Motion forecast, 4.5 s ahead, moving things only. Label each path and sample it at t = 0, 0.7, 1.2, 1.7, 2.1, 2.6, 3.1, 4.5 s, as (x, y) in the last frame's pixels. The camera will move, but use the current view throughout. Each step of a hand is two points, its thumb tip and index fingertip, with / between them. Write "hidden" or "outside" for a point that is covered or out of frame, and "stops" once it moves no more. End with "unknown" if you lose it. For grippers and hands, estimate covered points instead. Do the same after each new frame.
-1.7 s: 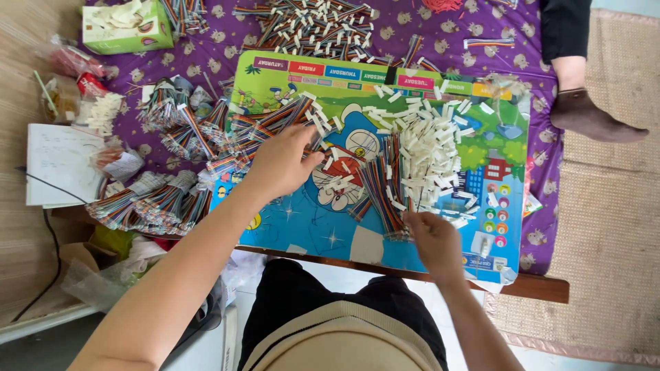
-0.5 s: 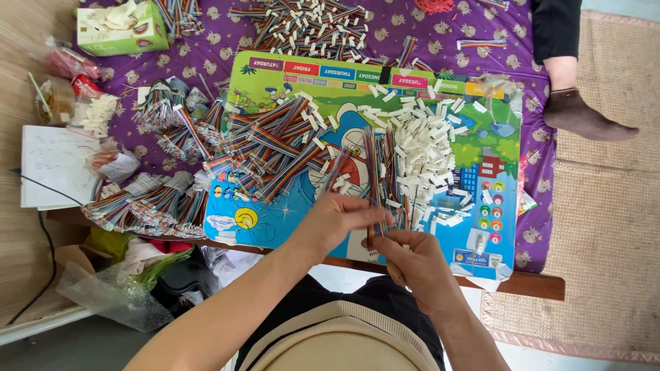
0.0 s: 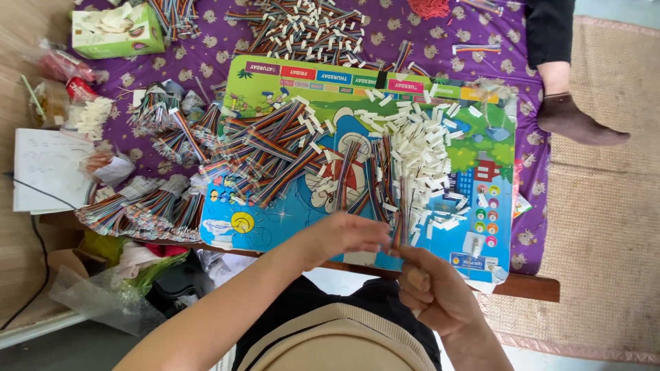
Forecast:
bunch of rainbow ribbon cables: (400, 211) (380, 204) (359, 201) (343, 242) (338, 268) (340, 260) (385, 182) (336, 272)
handful of white plastic connectors: hidden hidden hidden hidden (425, 226) (411, 241) (398, 256) (418, 229)
left hand: (386, 231)/(393, 237) (388, 216)/(401, 216) (363, 173)/(377, 180) (382, 194)/(384, 212) (390, 233)/(391, 243) (385, 220)/(391, 228) (377, 241)/(380, 252) (378, 236)/(381, 245)
right hand: (404, 251)/(390, 251) (378, 251)/(364, 259) (367, 260)/(355, 270) (387, 239)/(371, 241) (390, 212)/(381, 208) (403, 203)/(383, 208) (364, 244)/(368, 271) (383, 210)/(368, 219)

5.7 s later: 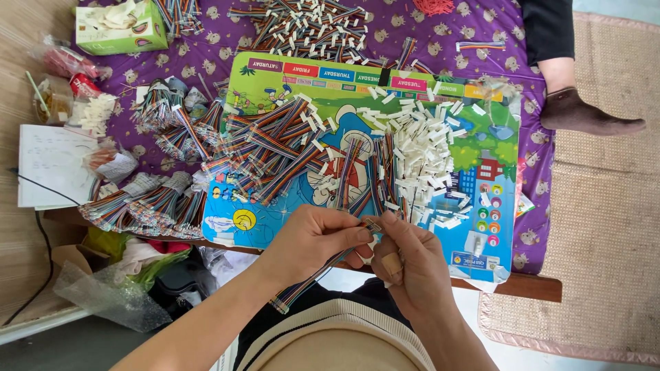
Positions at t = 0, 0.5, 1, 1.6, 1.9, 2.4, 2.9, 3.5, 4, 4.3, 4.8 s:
bunch of rainbow ribbon cables: (325, 266) (316, 263) (318, 268) (307, 266) (308, 260) (308, 258) (309, 258) (304, 270) (305, 261) (308, 252) (280, 157)
handful of white plastic connectors: hidden (392, 241) (396, 264) (404, 248) (409, 253) (409, 254) (408, 255) (399, 261) (397, 256) (398, 248) (399, 238)
left hand: (369, 235)/(372, 243) (363, 232)/(367, 245) (364, 242)/(367, 255) (361, 259)/(360, 270) (361, 260)/(357, 273) (359, 267)/(352, 274) (362, 268)/(350, 273) (363, 270)/(350, 282) (356, 253)/(340, 276) (355, 241)/(337, 251) (343, 188)/(328, 189)
right hand: (387, 217)/(372, 237) (394, 220)/(366, 203) (372, 240)/(357, 228) (374, 248)/(368, 242) (379, 260)/(371, 249) (378, 262)/(368, 252) (375, 260)/(371, 252) (364, 263)/(366, 262) (364, 256)/(368, 256) (371, 241)/(367, 235) (395, 204)/(378, 218)

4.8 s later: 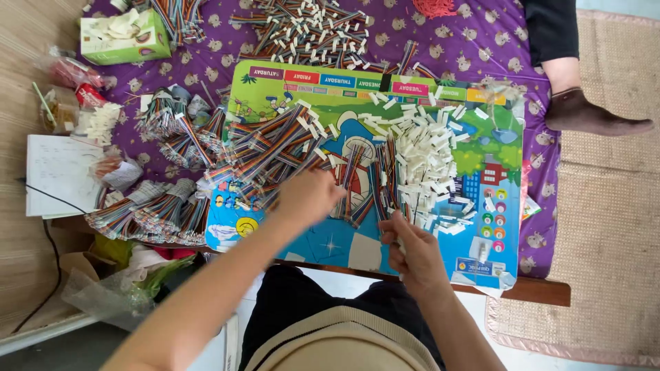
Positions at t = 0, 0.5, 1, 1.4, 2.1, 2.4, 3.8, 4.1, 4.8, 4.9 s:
bunch of rainbow ribbon cables: (349, 179) (375, 183) (375, 189) (363, 204) (345, 280) (337, 281) (330, 256) (329, 259) (314, 258) (312, 255)
handful of white plastic connectors: (401, 245) (402, 257) (404, 272) hidden hidden hidden (398, 263) (400, 259) (407, 263) (408, 260)
left hand: (344, 195)/(329, 196) (379, 199)/(350, 225) (383, 231)/(385, 230) (379, 208)/(389, 221) (391, 253)/(392, 254) (384, 249)/(382, 252) (377, 235)/(379, 247) (381, 241)/(383, 257) (369, 255)/(360, 269) (365, 255)/(355, 269)
right hand: (396, 211)/(380, 225) (374, 215)/(364, 223) (382, 240)/(393, 265) (373, 260)/(370, 276) (395, 214)/(386, 236) (392, 217)/(377, 237) (379, 237)/(375, 242) (385, 235)/(381, 241) (381, 239)/(371, 232) (385, 241)/(375, 233)

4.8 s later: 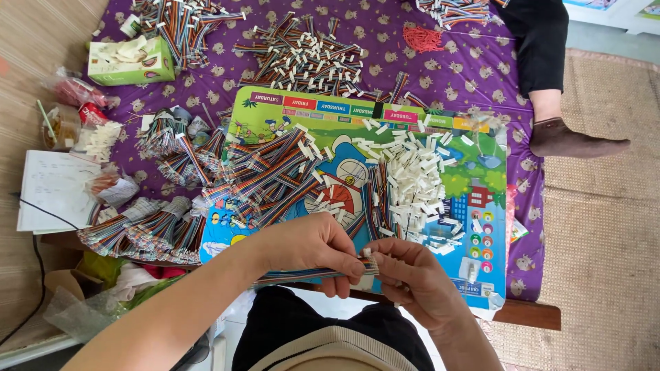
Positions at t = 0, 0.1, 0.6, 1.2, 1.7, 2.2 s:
handful of white plastic connectors: (400, 281) (401, 278) (405, 267) (402, 275) (398, 282) (395, 283)
left hand: (364, 272)/(355, 286) (360, 271)/(351, 286) (361, 274)/(347, 288) (357, 284)/(346, 293) (360, 283)/(347, 297) (349, 282)/(332, 303)
right hand: (375, 258)/(365, 251) (379, 260)/(370, 252) (380, 269)/(368, 260) (371, 277)/(368, 271) (365, 277)/(368, 274) (359, 281)/(360, 281)

